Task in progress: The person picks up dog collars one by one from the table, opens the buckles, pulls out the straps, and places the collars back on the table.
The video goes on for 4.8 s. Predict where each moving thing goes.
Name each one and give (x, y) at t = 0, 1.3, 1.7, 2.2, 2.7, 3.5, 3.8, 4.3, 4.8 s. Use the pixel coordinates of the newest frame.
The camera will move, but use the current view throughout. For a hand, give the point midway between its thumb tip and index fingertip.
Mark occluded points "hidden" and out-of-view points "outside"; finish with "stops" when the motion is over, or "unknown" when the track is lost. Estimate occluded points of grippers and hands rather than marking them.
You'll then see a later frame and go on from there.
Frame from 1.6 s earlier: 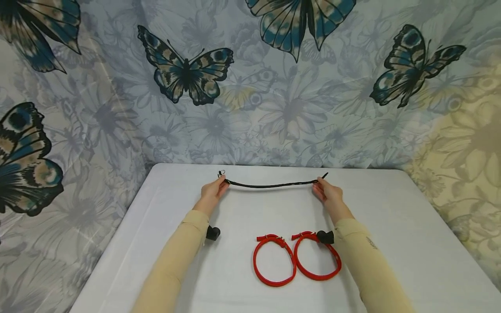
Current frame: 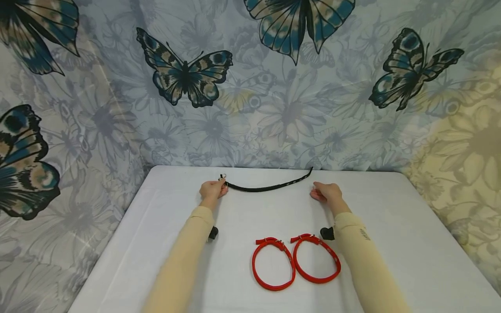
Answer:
red dog collar: (273, 264) (273, 264) (273, 264) (273, 264) (273, 264) (263, 260) (262, 249) (263, 245) (261, 242)
left hand: (230, 182) (250, 225) (254, 244) (259, 253) (261, 253) (256, 254) (254, 253) (254, 251) (252, 248)
right hand: (324, 187) (311, 214) (310, 243) (311, 274) (306, 272) (296, 266) (292, 258) (285, 254) (282, 258)

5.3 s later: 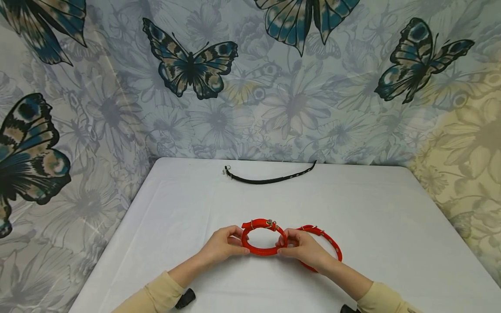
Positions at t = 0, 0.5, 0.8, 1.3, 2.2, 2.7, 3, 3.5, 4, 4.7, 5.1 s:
red dog collar: (264, 237) (264, 245) stops

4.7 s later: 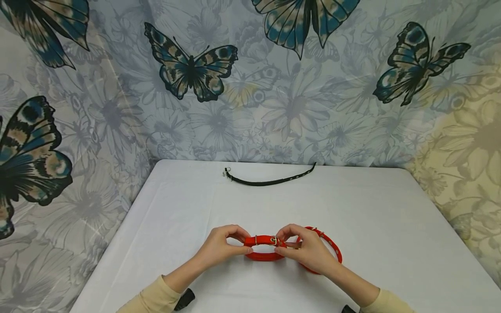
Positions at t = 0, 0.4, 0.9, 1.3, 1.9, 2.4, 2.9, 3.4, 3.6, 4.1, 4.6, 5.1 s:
left hand: (259, 246) (260, 246) (261, 246) (263, 246) (263, 246) (269, 245) stops
right hand: (283, 245) (280, 243) (279, 244) (279, 244) (273, 245) (273, 245) (273, 246) (274, 244) (275, 242) (278, 241) (278, 240) (274, 242)

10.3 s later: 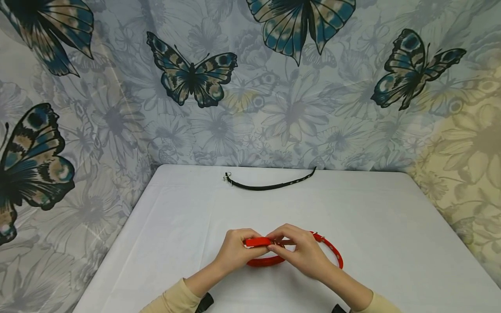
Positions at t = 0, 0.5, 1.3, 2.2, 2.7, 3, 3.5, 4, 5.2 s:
left hand: (275, 248) (270, 246) (264, 245) (258, 244) stops

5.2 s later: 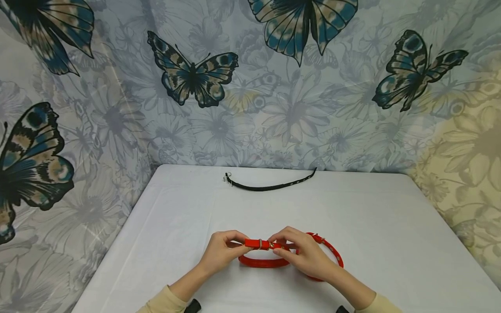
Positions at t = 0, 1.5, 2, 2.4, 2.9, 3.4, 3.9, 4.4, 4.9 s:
right hand: (278, 249) (278, 249) (280, 248) (280, 247) (276, 249) (277, 249) (282, 248) (284, 247) (291, 240)

